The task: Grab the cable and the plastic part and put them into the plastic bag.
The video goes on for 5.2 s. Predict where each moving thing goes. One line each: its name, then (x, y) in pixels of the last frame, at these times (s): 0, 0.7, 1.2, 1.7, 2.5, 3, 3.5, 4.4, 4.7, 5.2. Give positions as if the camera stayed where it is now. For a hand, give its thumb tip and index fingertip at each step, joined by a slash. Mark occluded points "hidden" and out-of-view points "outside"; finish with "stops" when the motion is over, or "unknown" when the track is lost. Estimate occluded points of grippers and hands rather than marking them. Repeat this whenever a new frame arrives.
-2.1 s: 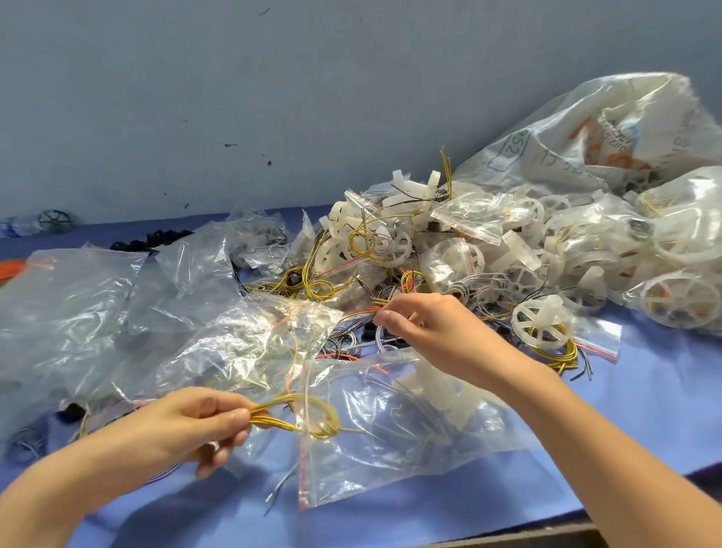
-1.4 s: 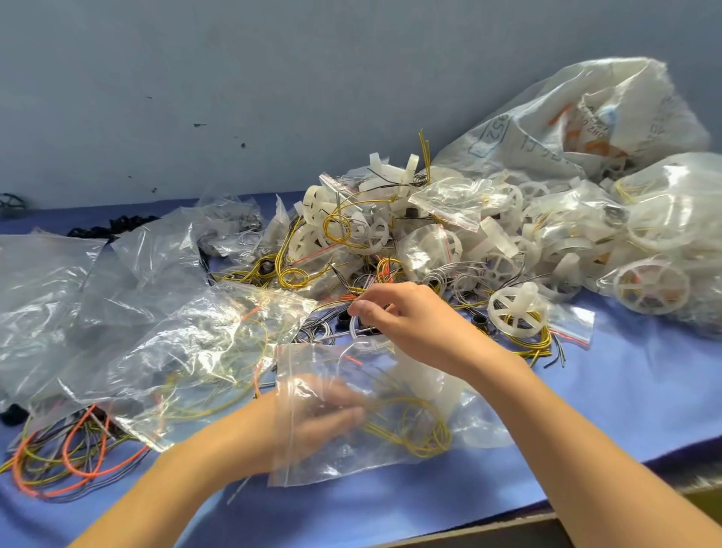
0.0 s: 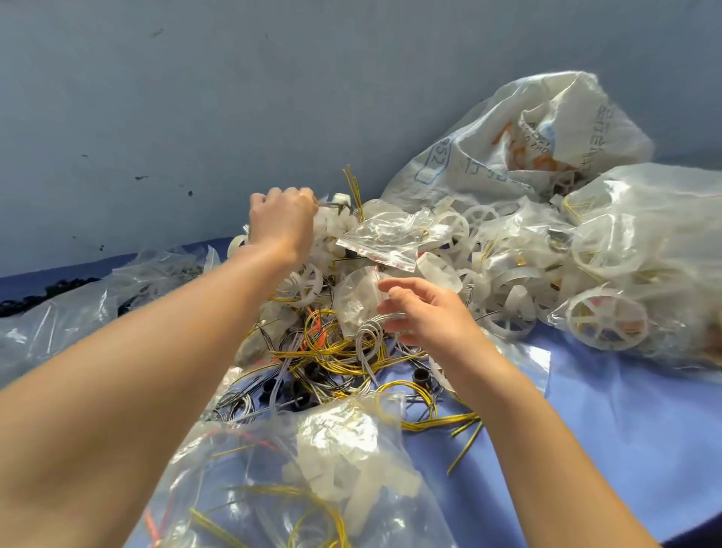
clear zip bag with red strip: (305, 486) (305, 486) (305, 486) (305, 486) (299, 490) (321, 489) (310, 481) (319, 485) stops
coiled black cable: (325, 205) (267, 334) (224, 348) (279, 300) (166, 541) (326, 522) (293, 527) stops
left hand: (302, 205)/(309, 203) (195, 308)/(220, 319) (134, 297)/(163, 303) (248, 352)/(278, 374) (104, 544)/outside (268, 503)/(290, 488) (182, 479)/(221, 453) (156, 371)/(171, 360) (201, 348)/(219, 337) (167, 374)/(181, 384)
right hand: (393, 286)/(376, 286) (262, 332)/(247, 320) (218, 385)/(200, 415) (238, 346)/(229, 331) (263, 402)/(257, 400) (285, 387)/(275, 387) (312, 374)/(296, 376) (344, 365)/(330, 356) (395, 353)/(396, 328) (328, 390)/(321, 381)

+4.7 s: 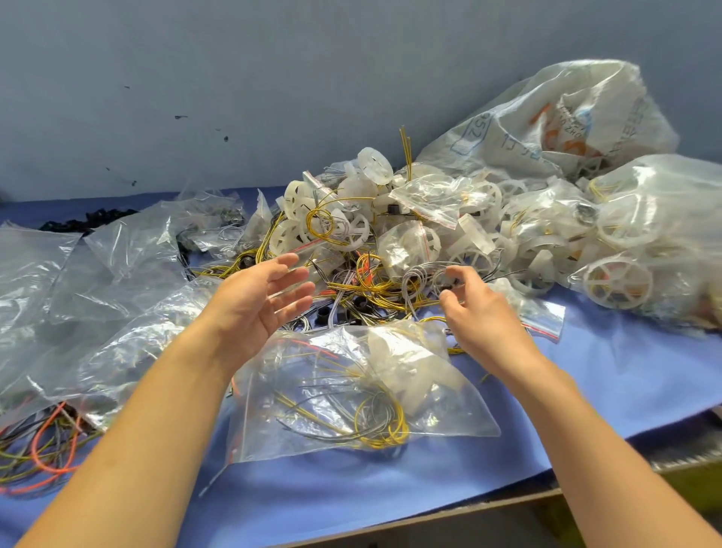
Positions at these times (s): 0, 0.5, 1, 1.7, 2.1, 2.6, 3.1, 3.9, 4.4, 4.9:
small zip pouch of parts: (407, 247) (407, 247) (407, 247) (407, 247) (406, 227) (392, 237) (321, 282) (345, 252) (350, 252) (373, 275)
left hand: (286, 266)/(300, 260) (257, 285)/(267, 294) (288, 280)/(301, 282) (395, 286)/(394, 277) (369, 213)/(383, 207) (376, 253)/(384, 253) (332, 265)/(349, 264) (357, 288)/(374, 287) (347, 282)/(362, 291) (365, 293)/(370, 276)
right hand: (444, 290)/(443, 272) (395, 309)/(383, 304) (396, 303)/(383, 303) (459, 286)/(442, 284) (458, 270)/(448, 257) (402, 254)/(394, 255) (343, 284)/(337, 268) (368, 282)/(361, 277) (352, 298)/(357, 282) (371, 273)/(370, 280)

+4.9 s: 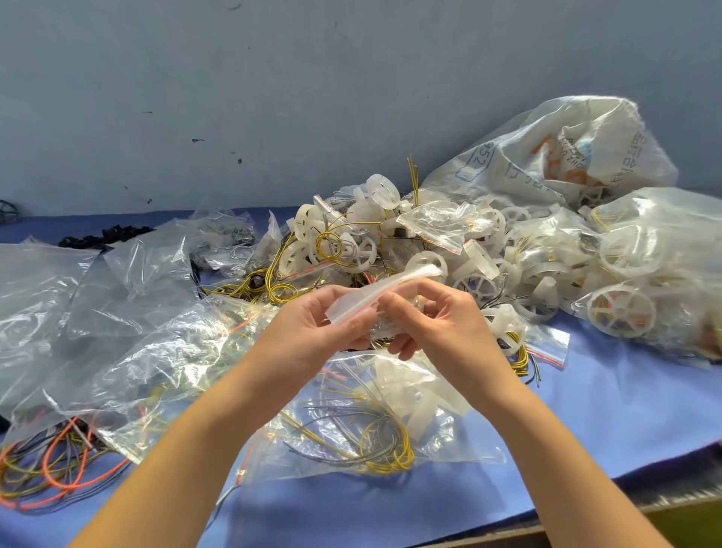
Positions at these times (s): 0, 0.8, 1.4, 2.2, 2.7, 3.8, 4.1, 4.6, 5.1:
small zip pouch of parts: (381, 299) (362, 294) (367, 307) (287, 334) (267, 387) (337, 434) (342, 433) (338, 445) (338, 445)
left hand: (374, 318)/(378, 301) (359, 301)/(373, 302) (376, 323)/(380, 296) (264, 337)/(278, 328) (247, 387)/(264, 389) (305, 393)/(323, 386) (305, 400)/(321, 390) (261, 371)/(275, 367) (232, 358)/(251, 349)
right hand: (380, 299)/(379, 305) (375, 312)/(373, 299) (385, 306)/(372, 299) (340, 315)/(332, 316) (389, 314)/(368, 310) (445, 306)/(417, 288) (443, 303)/(416, 287) (375, 341)/(379, 361) (398, 341)/(393, 356)

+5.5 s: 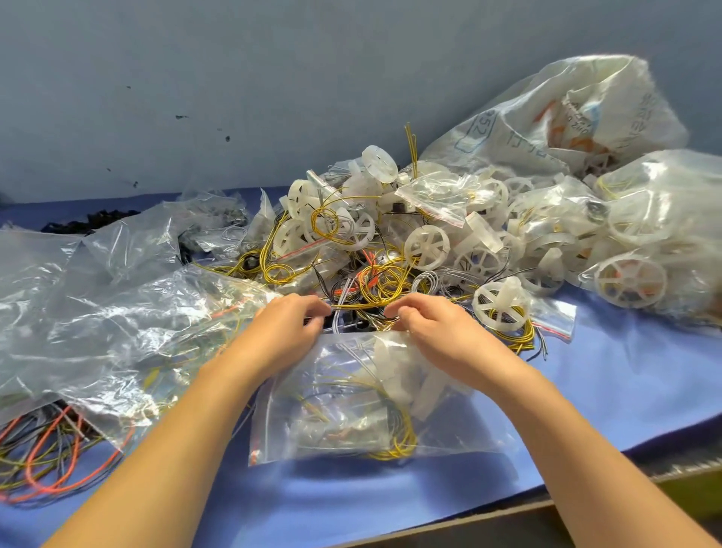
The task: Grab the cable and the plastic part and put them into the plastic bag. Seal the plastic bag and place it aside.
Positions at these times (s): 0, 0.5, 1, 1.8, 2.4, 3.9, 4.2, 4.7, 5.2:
clear zip bag with red strip: (367, 398) (367, 398) (367, 398) (346, 400) (365, 200) (381, 297) (386, 300) (384, 299) (392, 302)
coiled yellow cable: (388, 427) (388, 427) (388, 427) (388, 427) (373, 217) (382, 284) (387, 287) (386, 285) (393, 289)
coiled black cable: hidden hidden hidden hidden (348, 202) (379, 289) (382, 292) stops
small black plastic part: hidden (320, 315) (238, 390) (311, 411) (353, 271) (375, 358) (375, 362) (376, 366) (378, 369)
left hand: (321, 313)/(333, 309) (321, 300)/(319, 305) (245, 395)/(240, 407) (280, 418)/(273, 434) (291, 136)/(285, 148) (300, 214)/(300, 221) (310, 212)/(318, 226) (334, 216)/(336, 228) (352, 219)/(360, 241)
right hand: (402, 306)/(378, 310) (426, 288)/(397, 283) (401, 287)/(390, 256) (279, 329)/(322, 338) (480, 80)/(472, 99) (425, 196)/(410, 203) (426, 199)/(413, 206) (432, 196)/(416, 206) (439, 197)/(423, 207)

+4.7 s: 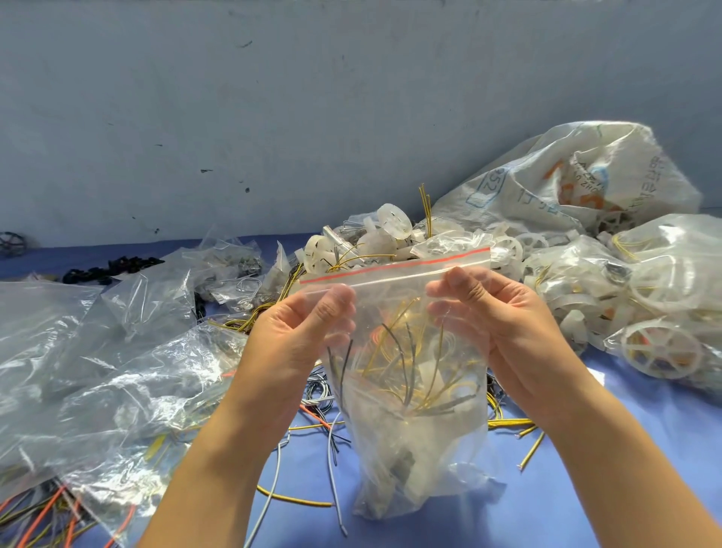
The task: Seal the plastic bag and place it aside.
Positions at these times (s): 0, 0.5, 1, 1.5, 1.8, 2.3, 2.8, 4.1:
clear zip bag with red strip: (406, 379) (415, 382) (424, 389) (427, 397) (423, 397) (414, 393) (406, 387) (390, 372)
coiled yellow cable: (408, 362) (415, 367) (423, 372) (429, 378) (427, 376) (419, 373) (409, 370) (394, 372)
coiled black cable: (404, 371) (410, 373) (417, 376) (423, 380) (422, 382) (413, 381) (402, 382) (388, 383)
small black plastic part: (402, 464) (405, 471) (411, 473) (418, 474) (415, 476) (405, 477) (392, 475) (382, 454)
left hand: (356, 292)/(357, 302) (374, 297)/(382, 318) (394, 304)/(404, 313) (402, 303)/(419, 308) (389, 298)/(401, 307) (372, 296)/(381, 316) (360, 293)/(370, 310) (411, 261)/(412, 243)
right hand: (457, 276)/(439, 282) (465, 279)/(447, 285) (429, 264)/(431, 221) (410, 291)/(409, 293) (418, 288)/(415, 287) (434, 285)/(432, 287) (445, 272)/(443, 277) (406, 246)/(409, 254)

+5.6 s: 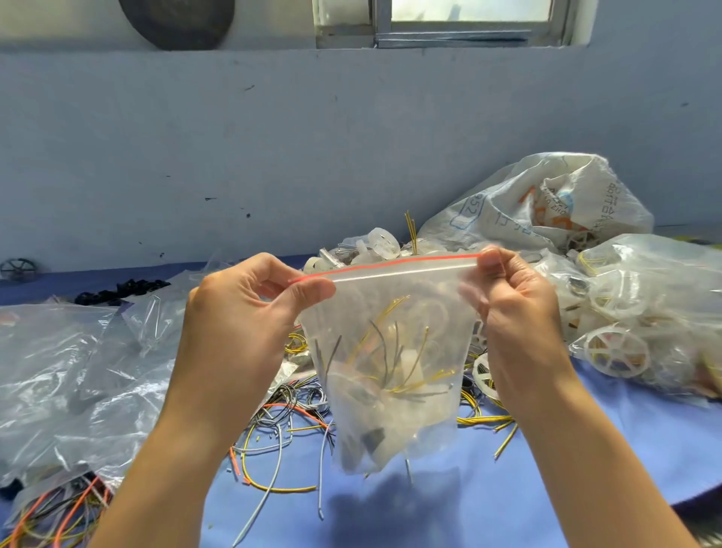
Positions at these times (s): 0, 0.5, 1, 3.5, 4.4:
clear zip bag with red strip: (389, 362) (385, 406) (349, 356) (691, 251) hidden
coiled yellow cable: (395, 356) (396, 411) (347, 372) hidden hidden
coiled black cable: (386, 364) (396, 402) (341, 364) hidden hidden
small black plastic part: (372, 438) (334, 459) (299, 430) hidden hidden
left hand: (331, 279)/(315, 283) (369, 287)/(379, 283) (277, 237)/(282, 248) (644, 188)/(623, 202) (113, 371)/(110, 358)
right hand: (481, 252)/(473, 259) (367, 286)/(362, 273) (416, 295)/(414, 302) (632, 298)/(615, 290) (249, 379)/(243, 368)

